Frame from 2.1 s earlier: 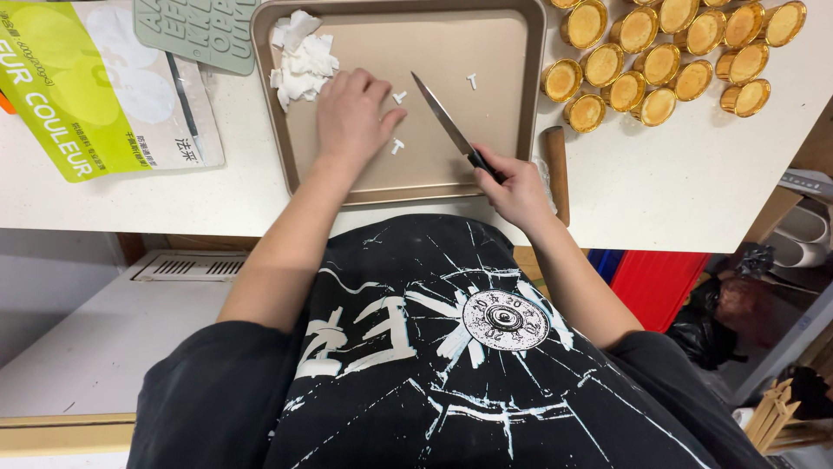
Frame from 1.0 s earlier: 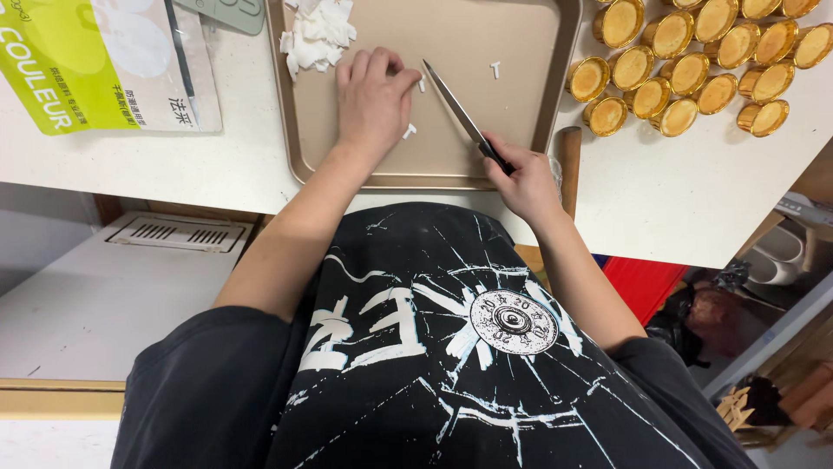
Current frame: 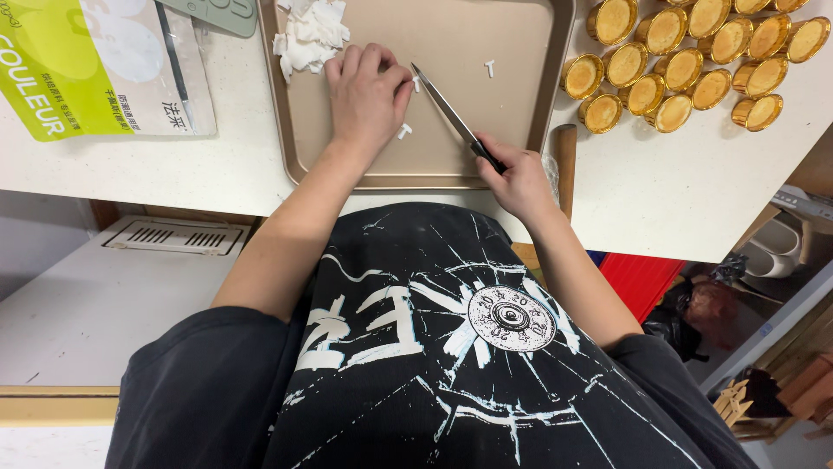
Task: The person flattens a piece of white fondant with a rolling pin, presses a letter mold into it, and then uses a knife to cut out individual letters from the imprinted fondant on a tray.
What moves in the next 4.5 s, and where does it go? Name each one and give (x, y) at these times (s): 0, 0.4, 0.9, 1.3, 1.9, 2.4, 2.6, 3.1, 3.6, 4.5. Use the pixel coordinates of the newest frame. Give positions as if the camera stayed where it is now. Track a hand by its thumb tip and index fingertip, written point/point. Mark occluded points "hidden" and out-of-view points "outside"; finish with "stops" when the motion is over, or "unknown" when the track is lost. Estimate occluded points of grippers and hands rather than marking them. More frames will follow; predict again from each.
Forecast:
black-handled knife: (459, 125) (459, 126) (466, 122) (471, 119) (491, 118) (485, 122) (474, 122) (455, 137) stops
left hand: (410, 84)/(406, 83) (410, 85)/(406, 84) (406, 43)/(408, 27) (403, 38)/(406, 39) (373, 58)/(382, 36) (413, 86)/(406, 79) (412, 69)/(401, 68) (403, 88)/(401, 76) stops
right hand: (481, 162)/(479, 136) (480, 163)/(476, 133) (485, 166)/(482, 135) (492, 161)/(485, 128) (504, 157)/(499, 130) (498, 161)/(495, 133) (491, 167)/(488, 141) (477, 177)/(474, 152) stops

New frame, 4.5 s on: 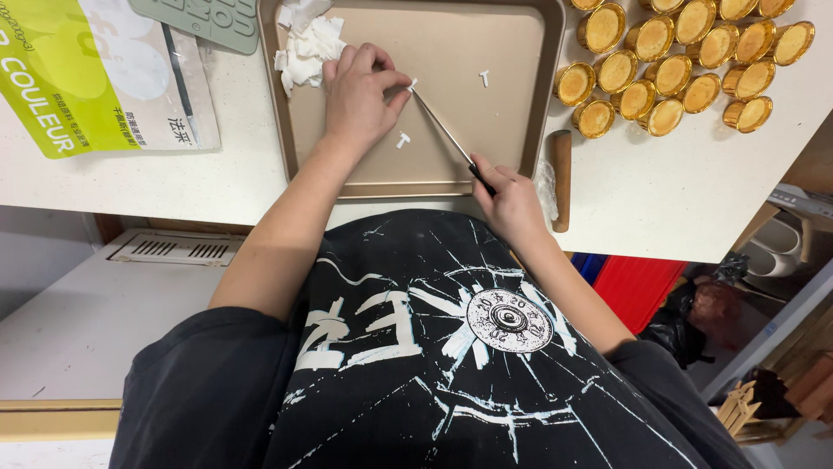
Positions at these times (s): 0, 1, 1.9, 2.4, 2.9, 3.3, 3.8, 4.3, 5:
black-handled knife: (454, 142) (452, 153) (484, 126) (486, 123) (483, 124) (478, 139) (470, 141) stops
left hand: (407, 98)/(407, 87) (393, 92)/(397, 92) (402, 77)/(389, 65) (407, 108)/(413, 108) (410, 106)/(404, 88) (413, 107)/(411, 91) (411, 105)/(406, 96) stops
right hand: (475, 183)/(472, 156) (475, 194)/(469, 165) (498, 168)/(495, 142) (499, 166)/(497, 139) (503, 164)/(500, 136) (501, 173)/(496, 147) (497, 176)/(489, 152) stops

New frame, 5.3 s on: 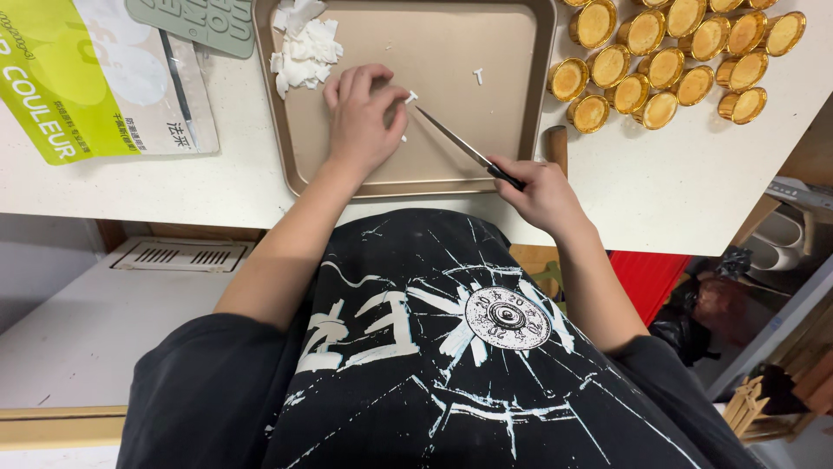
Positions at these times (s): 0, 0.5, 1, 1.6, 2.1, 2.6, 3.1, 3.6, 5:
black-handled knife: (470, 149) (467, 146) (499, 142) (491, 144) (495, 142) (511, 133) (507, 139) (505, 183) (446, 144)
white fondant letter T: (411, 96) (413, 100) (413, 100) (413, 96) (417, 91) (469, 60) (471, 99) stops
left hand: (402, 109)/(402, 101) (366, 66)/(373, 65) (349, 69)/(322, 56) (406, 103)/(401, 103) (400, 103)/(396, 101) (439, 66)/(429, 73) (326, 57)/(319, 59) (328, 34)/(321, 8) (400, 178)/(406, 157)
right hand: (499, 183)/(491, 159) (496, 185)/(486, 159) (515, 181)/(510, 154) (508, 182)/(502, 156) (510, 181)/(506, 155) (526, 181)/(524, 152) (523, 185)/(520, 159) (514, 222)/(512, 196) (470, 175)/(467, 156)

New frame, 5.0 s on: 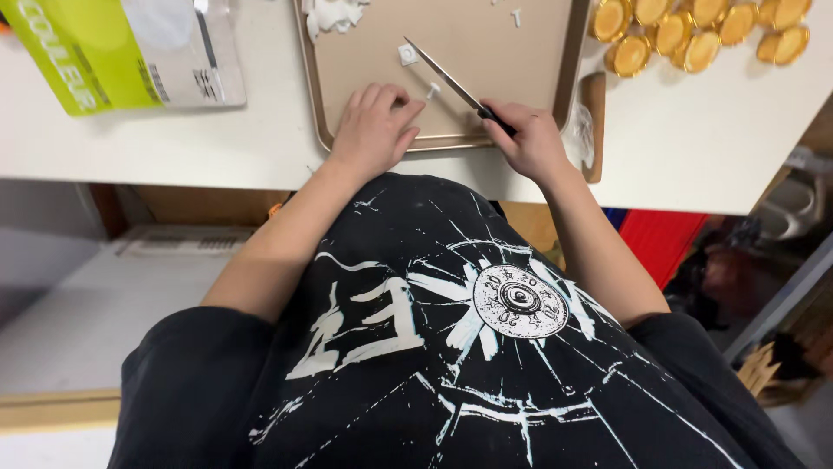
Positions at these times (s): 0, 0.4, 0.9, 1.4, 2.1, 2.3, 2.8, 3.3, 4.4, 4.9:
black-handled knife: (462, 91) (505, 75) (480, 99) (475, 84) (484, 82) (484, 82) (483, 82) (484, 82) (458, 77) (457, 77)
white fondant letter T: (431, 91) (431, 91) (431, 91) (441, 98) (444, 99) (445, 100) (446, 99) (442, 99) (417, 36) (416, 36)
square imprinted fondant piece: (407, 55) (398, 72) (381, 80) (370, 86) (370, 86) (370, 86) hidden hidden hidden hidden
left hand: (413, 132)/(419, 107) (400, 93)/(398, 57) (391, 91)/(384, 84) (433, 107)/(426, 101) (432, 104)/(423, 109) (430, 105)/(424, 108) (427, 108)/(420, 108) (418, 107)/(410, 110) (408, 81)/(412, 61) (407, 81)/(412, 56)
right hand: (489, 125)/(485, 105) (519, 107)/(516, 87) (505, 129)/(501, 110) (499, 114)/(494, 98) (505, 114)/(503, 96) (505, 115)/(502, 97) (505, 115)/(502, 96) (505, 115)/(502, 97) (481, 107)/(479, 89) (480, 106)/(477, 89)

